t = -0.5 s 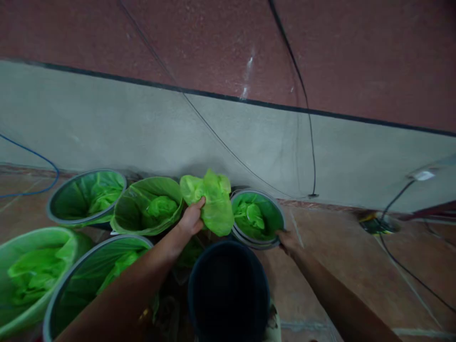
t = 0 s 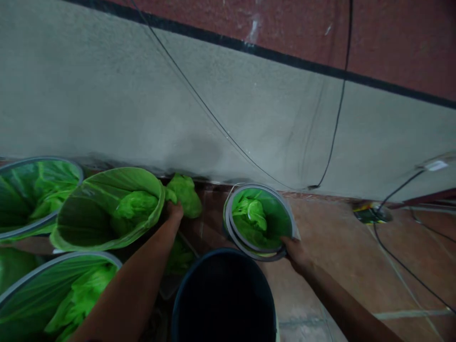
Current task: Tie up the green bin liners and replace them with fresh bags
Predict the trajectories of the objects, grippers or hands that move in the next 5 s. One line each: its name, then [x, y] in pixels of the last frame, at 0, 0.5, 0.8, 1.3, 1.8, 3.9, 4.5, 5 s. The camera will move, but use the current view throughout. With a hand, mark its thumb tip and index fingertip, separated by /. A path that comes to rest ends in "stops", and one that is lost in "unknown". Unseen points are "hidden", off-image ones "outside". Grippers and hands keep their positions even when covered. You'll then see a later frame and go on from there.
grey plastic bin ring: [260, 220] [257, 235] [253, 248] [254, 213] [252, 218] stops
fresh green plastic bag: hidden hidden hidden hidden [152, 276] outside outside hidden

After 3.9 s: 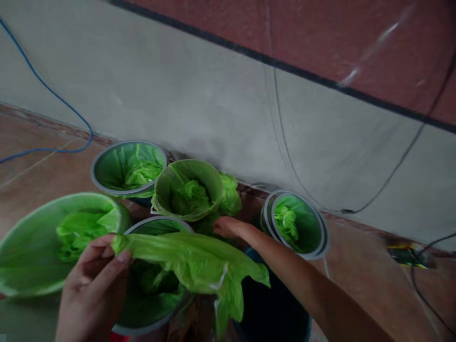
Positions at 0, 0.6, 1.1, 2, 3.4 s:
fresh green plastic bag: [196, 263] [317, 324] hidden hidden outside
left hand: [130, 251]/[119, 240] [241, 300]/[218, 261] unknown

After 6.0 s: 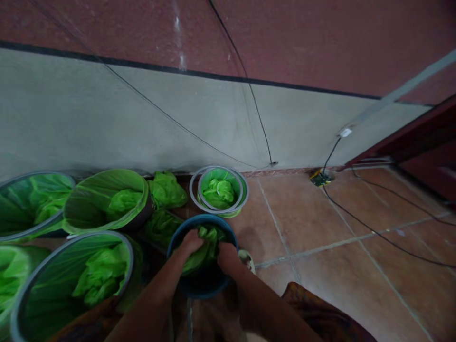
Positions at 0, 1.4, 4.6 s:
fresh green plastic bag: [203, 249] [205, 273] [203, 261]
left hand: [204, 244]/[204, 240] [170, 242]/[170, 237] [165, 294]/[166, 298]
right hand: [220, 252]/[218, 247] [249, 265]/[249, 262] [226, 294]/[227, 293]

